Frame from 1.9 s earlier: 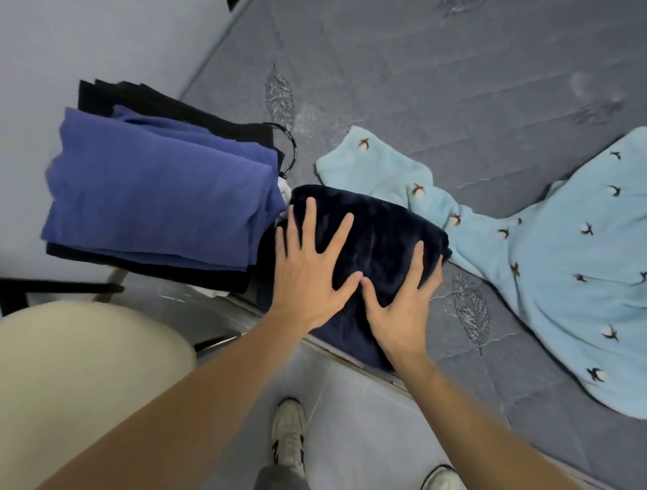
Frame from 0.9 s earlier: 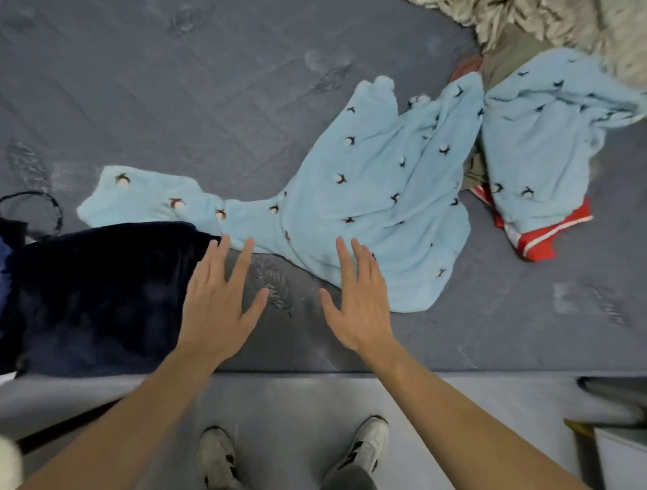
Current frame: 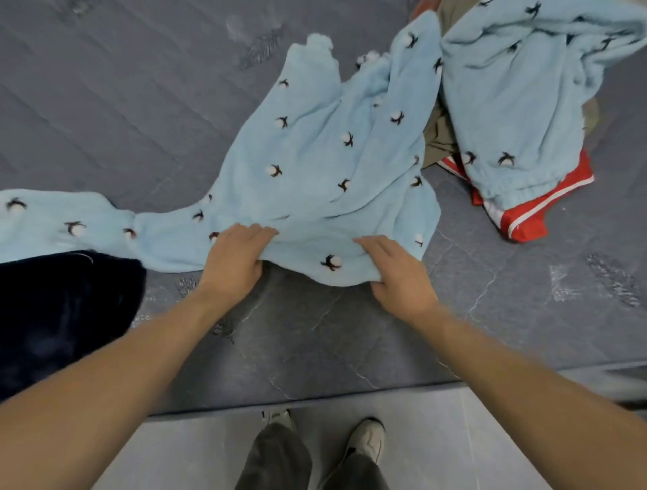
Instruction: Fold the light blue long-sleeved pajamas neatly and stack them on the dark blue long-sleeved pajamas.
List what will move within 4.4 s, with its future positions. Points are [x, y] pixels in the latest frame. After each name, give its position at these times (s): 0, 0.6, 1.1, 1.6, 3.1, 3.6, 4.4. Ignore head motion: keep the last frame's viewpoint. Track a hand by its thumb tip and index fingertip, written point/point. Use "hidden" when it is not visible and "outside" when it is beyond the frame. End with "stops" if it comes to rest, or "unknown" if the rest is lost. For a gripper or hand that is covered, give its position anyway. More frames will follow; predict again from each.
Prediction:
light blue long-sleeved pajama top: [323, 177] outside hidden hidden [310, 204] [313, 205] [304, 175]

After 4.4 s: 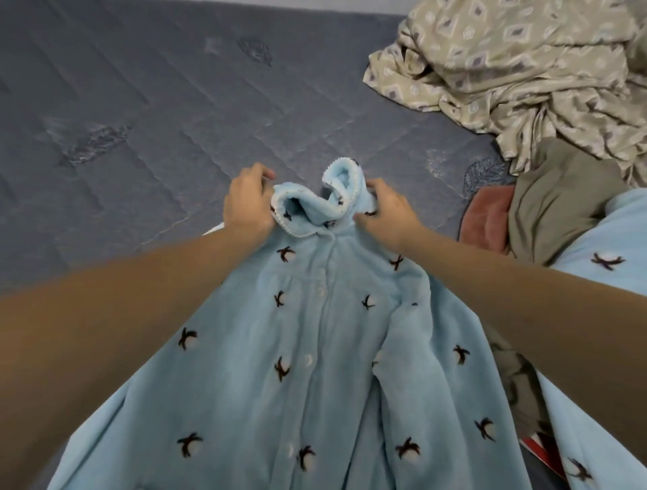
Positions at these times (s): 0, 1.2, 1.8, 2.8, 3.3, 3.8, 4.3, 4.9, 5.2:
light blue long-sleeved pajama top: [313, 354] [310, 357] [331, 379] [384, 454] outside outside outside outside [296, 463]
left hand: [266, 185]/[273, 179] [330, 238]/[330, 206] [406, 268]/[433, 232] [495, 262]/[487, 270] [642, 335]/[611, 323] outside outside [592, 337]/[581, 278] [264, 311]/[243, 261]
right hand: [357, 217]/[363, 191] [350, 227]/[351, 202] [421, 272]/[436, 265] [545, 363]/[561, 369] outside outside outside [642, 359]/[641, 305] [340, 329]/[339, 269]

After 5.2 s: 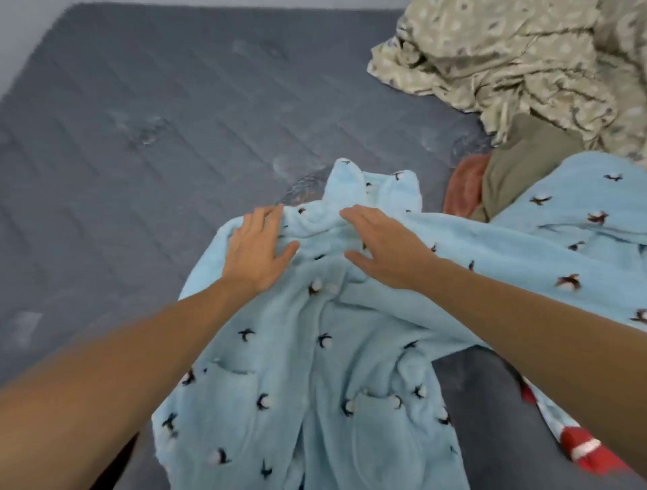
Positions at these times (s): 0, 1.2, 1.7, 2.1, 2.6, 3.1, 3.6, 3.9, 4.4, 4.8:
light blue long-sleeved pajama top: [318, 338] [300, 306] [282, 308] [266, 304] [261, 308] [288, 310] [326, 318] [329, 304] [340, 289] [333, 294]
left hand: [294, 242]/[278, 209] [173, 241]/[175, 233] [121, 234]/[136, 234] [100, 211]/[106, 239] [57, 218]/[43, 230] [193, 232]/[203, 211] [326, 226]/[312, 199] [347, 205]/[323, 199] [348, 171]/[344, 161] [331, 180]/[335, 164]
right hand: [348, 249]/[346, 210] [219, 187]/[228, 191] [173, 210]/[187, 213] [170, 192]/[182, 196] [164, 188]/[179, 195] [247, 230]/[247, 209] [383, 240]/[387, 215] [387, 209]/[408, 204] [402, 188]/[408, 182] [400, 184]/[405, 172]

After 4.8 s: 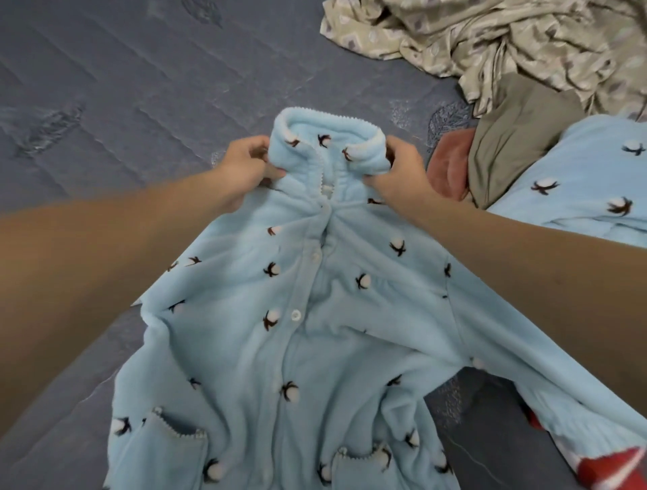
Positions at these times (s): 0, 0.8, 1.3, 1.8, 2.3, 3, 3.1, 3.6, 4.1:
light blue long-sleeved pajama top: [298, 323] [290, 351] [333, 366] [437, 343] [554, 376] [378, 420] [329, 424] [217, 410] [138, 368]
left hand: [281, 179]/[284, 157] [304, 227]/[308, 199] [470, 296]/[463, 238] outside outside outside/[642, 353] [526, 335]/[528, 326] [46, 265]/[72, 285] outside
right hand: [368, 178]/[373, 161] [349, 233]/[347, 203] [487, 287]/[480, 238] outside outside outside [584, 291]/[604, 297] [126, 236]/[156, 248] outside

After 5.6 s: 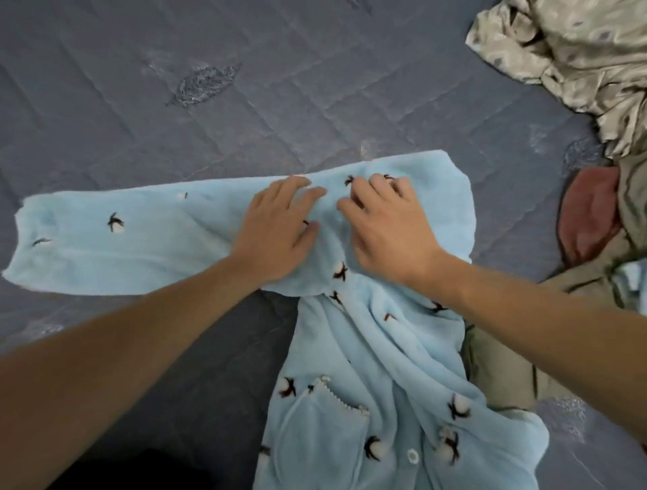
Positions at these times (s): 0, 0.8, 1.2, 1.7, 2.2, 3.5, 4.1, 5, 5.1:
light blue long-sleeved pajama top: [379, 318] [368, 347] [375, 352] [392, 427] outside [374, 437] [377, 440] [355, 326] [352, 320]
left hand: [313, 221]/[318, 190] [327, 309]/[311, 263] [340, 488]/[314, 419] outside outside outside outside [79, 237]/[61, 238] [76, 231]/[61, 225]
right hand: [366, 228]/[356, 208] [386, 323]/[383, 282] [420, 463]/[435, 392] outside outside outside outside/[378, 489] [156, 265]/[175, 222] [153, 260]/[177, 216]

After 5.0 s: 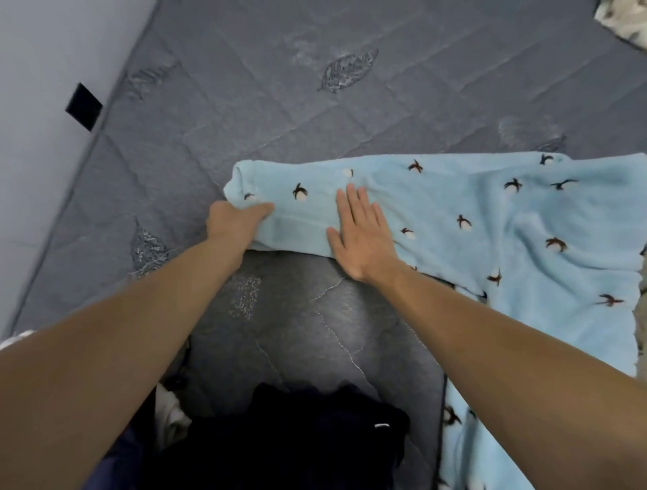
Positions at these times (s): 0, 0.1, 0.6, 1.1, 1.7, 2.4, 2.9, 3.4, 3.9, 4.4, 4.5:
light blue long-sleeved pajama top: [541, 283] [539, 277] [551, 289] [557, 296] [581, 334] [526, 334] [572, 375] [558, 416] [598, 431] [618, 440] [608, 419]
left hand: [271, 204]/[244, 206] [275, 197]/[254, 194] [383, 217]/[384, 196] [411, 207]/[382, 201] outside/[646, 204] [586, 267]/[583, 222] outside/[504, 429] outside outside outside outside
right hand: [332, 229]/[344, 192] [328, 225]/[343, 187] [415, 204]/[424, 176] [408, 199]/[408, 185] outside [607, 235]/[632, 201] outside/[597, 454] outside outside outside outside

